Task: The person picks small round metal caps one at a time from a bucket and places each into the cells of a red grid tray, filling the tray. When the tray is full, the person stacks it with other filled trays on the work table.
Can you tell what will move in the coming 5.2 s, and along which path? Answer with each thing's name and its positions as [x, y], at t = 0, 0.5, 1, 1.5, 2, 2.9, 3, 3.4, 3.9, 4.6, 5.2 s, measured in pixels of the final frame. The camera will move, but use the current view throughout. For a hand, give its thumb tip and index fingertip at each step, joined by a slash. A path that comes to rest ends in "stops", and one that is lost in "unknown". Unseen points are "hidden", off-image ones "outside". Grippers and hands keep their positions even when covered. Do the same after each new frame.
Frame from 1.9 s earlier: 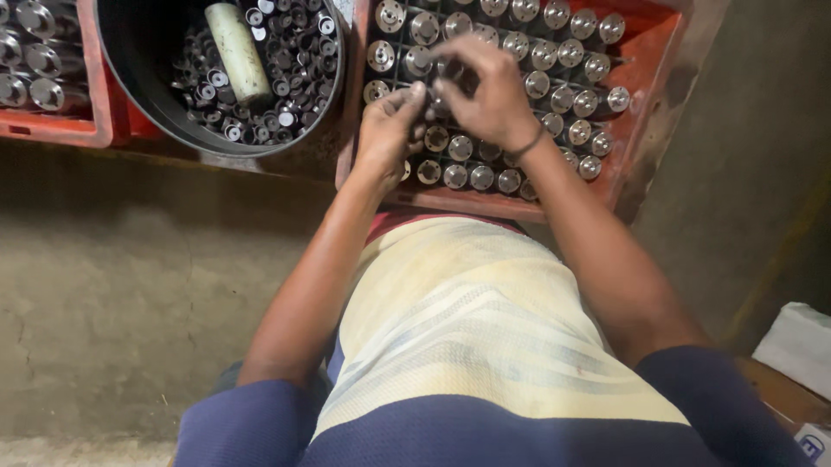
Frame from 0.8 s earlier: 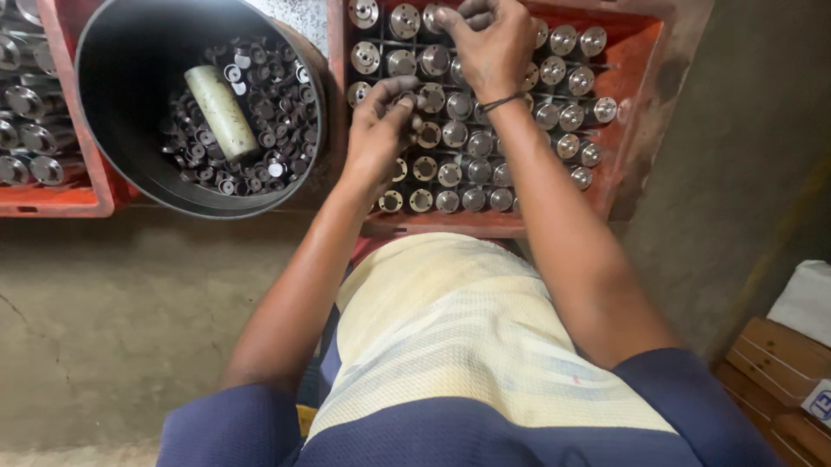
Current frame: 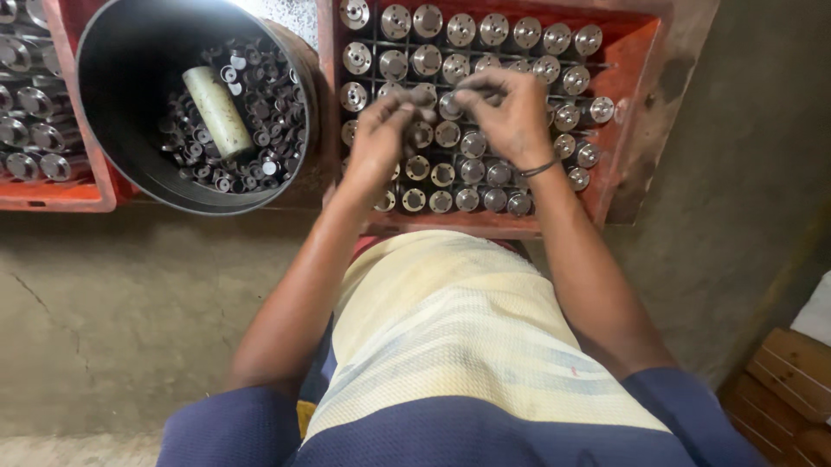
small round metal cap: [458, 93] [455, 57] [461, 62] [469, 69] stops
small round metal cap: hidden hidden [452, 71] [456, 17] [476, 29] stops
handful of small metal caps: [408, 114] [403, 102] [413, 102] [410, 104] [435, 119] hidden hidden hidden hidden hidden hidden
handful of small metal caps: hidden hidden hidden hidden hidden hidden hidden hidden hidden [358, 130] [414, 127]
left hand: [410, 107]/[423, 100] [418, 96]/[426, 91] [420, 105]/[422, 95] [410, 91]/[420, 94] [431, 97]/[452, 110] outside outside [262, 63]/[233, 28] [265, 89]/[258, 61] [371, 124]/[386, 138] [431, 121]/[441, 135]
right hand: [457, 97]/[458, 88] [458, 51]/[476, 58] [447, 76]/[457, 63] [457, 8]/[480, 25] [447, 124]/[448, 110] [494, 12]/[506, 33] [496, 6]/[505, 25] [571, 157]/[568, 159] [543, 179]/[547, 173] [501, 167]/[501, 153] [490, 64]/[489, 65]

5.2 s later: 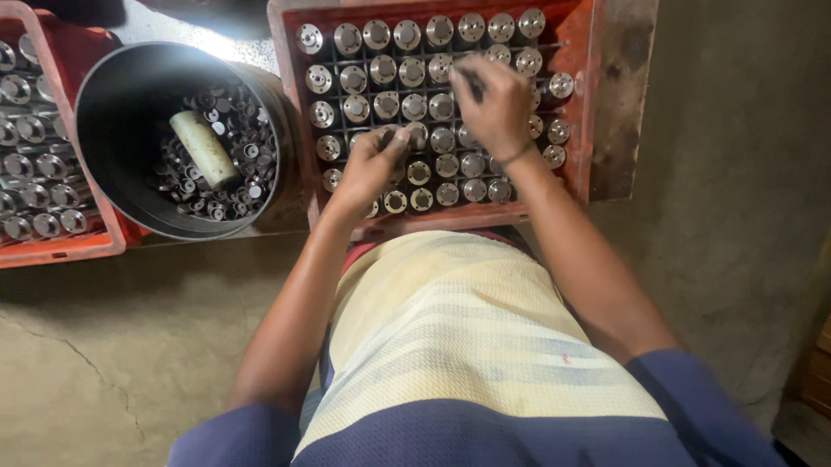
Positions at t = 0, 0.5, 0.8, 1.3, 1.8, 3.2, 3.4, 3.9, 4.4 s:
handful of small metal caps: [392, 137] [405, 141] [411, 138] [432, 148] [432, 136] [463, 91] [492, 65] [489, 49] [481, 94]
left hand: [407, 129]/[420, 141] [423, 142]/[426, 156] [430, 135]/[433, 150] [444, 154]/[441, 152] [454, 130]/[458, 151] [481, 98]/[477, 88] [495, 67]/[494, 61] [501, 57]/[491, 46] [489, 101]/[497, 74]
right hand: [454, 67]/[454, 68] [437, 64]/[445, 53] [449, 104]/[442, 86] [444, 128]/[441, 120] [467, 50]/[488, 55] [510, 118]/[521, 108] [522, 94]/[533, 90] [515, 53]/[546, 50] [496, 114]/[492, 90]

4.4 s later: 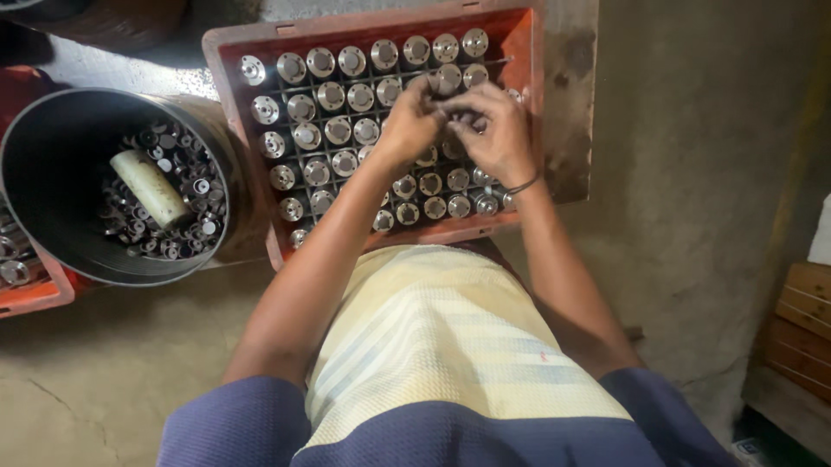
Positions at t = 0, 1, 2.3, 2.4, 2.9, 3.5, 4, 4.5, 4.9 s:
handful of small metal caps: [438, 106] [411, 91] hidden hidden hidden hidden hidden hidden hidden
handful of small metal caps: hidden hidden hidden hidden hidden [156, 156] [415, 177] [408, 168] [428, 178]
left hand: [446, 113]/[451, 86] [413, 95]/[417, 73] [421, 108]/[441, 56] [415, 126]/[423, 81] [219, 184]/[198, 135] [163, 144]/[167, 151] [420, 177]/[419, 176] [406, 135]/[420, 148] [436, 156]/[460, 144]
right hand: [452, 128]/[446, 105] [460, 75]/[469, 50] [497, 139]/[497, 132] [498, 140]/[499, 133] [503, 136]/[503, 131] [501, 136]/[501, 129] [428, 167]/[426, 162] [473, 153]/[482, 117] [450, 177]/[447, 156]

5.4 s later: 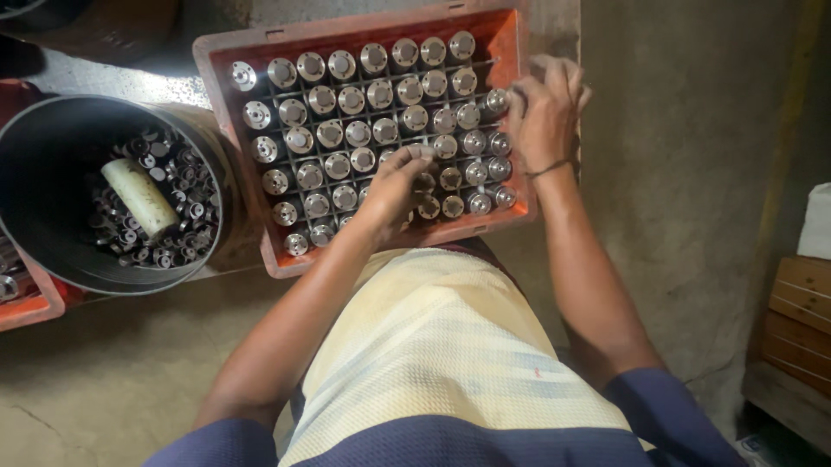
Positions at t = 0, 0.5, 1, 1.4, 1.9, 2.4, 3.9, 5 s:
handful of small metal caps: [421, 176] [428, 174] [429, 180] [420, 178] [447, 183] [471, 177] hidden hidden
left hand: [427, 160]/[435, 156] [433, 163]/[448, 153] [442, 172]/[442, 174] [425, 171]/[434, 165] [455, 196]/[461, 176] [474, 197]/[469, 188] [201, 185]/[181, 146] [451, 176]/[438, 176]
right hand: [507, 97]/[511, 93] [487, 149]/[492, 126] [476, 176]/[478, 168] [469, 134]/[490, 120] [475, 186]/[475, 179] [490, 192]/[496, 171] [496, 159]/[502, 149] [453, 197]/[457, 186]

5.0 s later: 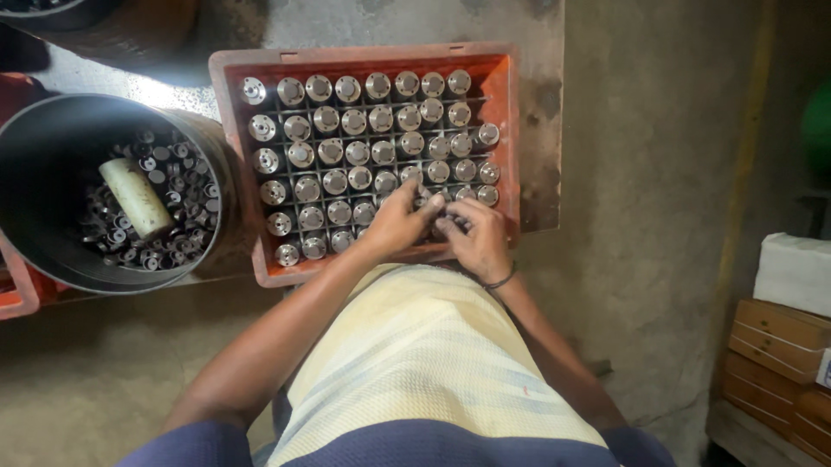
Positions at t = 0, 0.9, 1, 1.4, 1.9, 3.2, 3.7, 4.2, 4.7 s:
handful of small metal caps: [426, 204] [437, 206] [445, 212] [447, 216] hidden [369, 221] [279, 237] [271, 258] [282, 269]
left hand: [440, 200]/[427, 200] [447, 208]/[449, 199] [458, 213]/[452, 207] [460, 217]/[454, 216] [477, 237]/[480, 231] [382, 217]/[387, 195] [277, 231]/[278, 211] [272, 251]/[272, 237] [295, 254]/[287, 239]
right hand: [441, 220]/[446, 210] [479, 215]/[478, 195] [460, 233]/[459, 211] [497, 225]/[504, 220] [502, 217]/[501, 213] [384, 236]/[378, 220] [361, 215]/[355, 205] [306, 233]/[304, 226] [306, 241]/[303, 229]

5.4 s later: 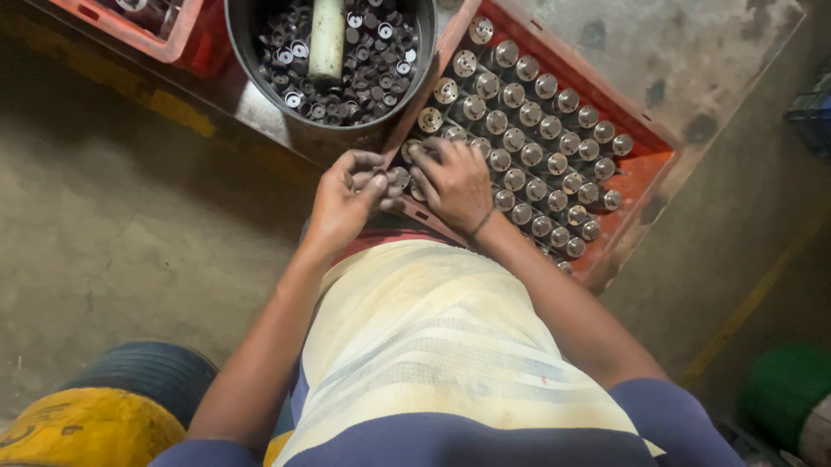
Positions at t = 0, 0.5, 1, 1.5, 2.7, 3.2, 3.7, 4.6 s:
handful of small metal caps: [367, 183] [397, 181] [388, 186] hidden hidden hidden hidden hidden
left hand: [381, 178]/[385, 165] [409, 185]/[406, 158] [405, 185]/[401, 173] [363, 56]/[371, 47] [421, 149]/[429, 149] [423, 149]/[432, 149] [425, 149]/[434, 152] [428, 145]/[426, 155]
right hand: [412, 172]/[411, 151] [425, 168]/[421, 163] [449, 151]/[430, 124] [460, 199]/[455, 191] [459, 91]/[460, 83] [467, 140]/[446, 116] [466, 105]/[464, 94] [438, 164]/[436, 147]

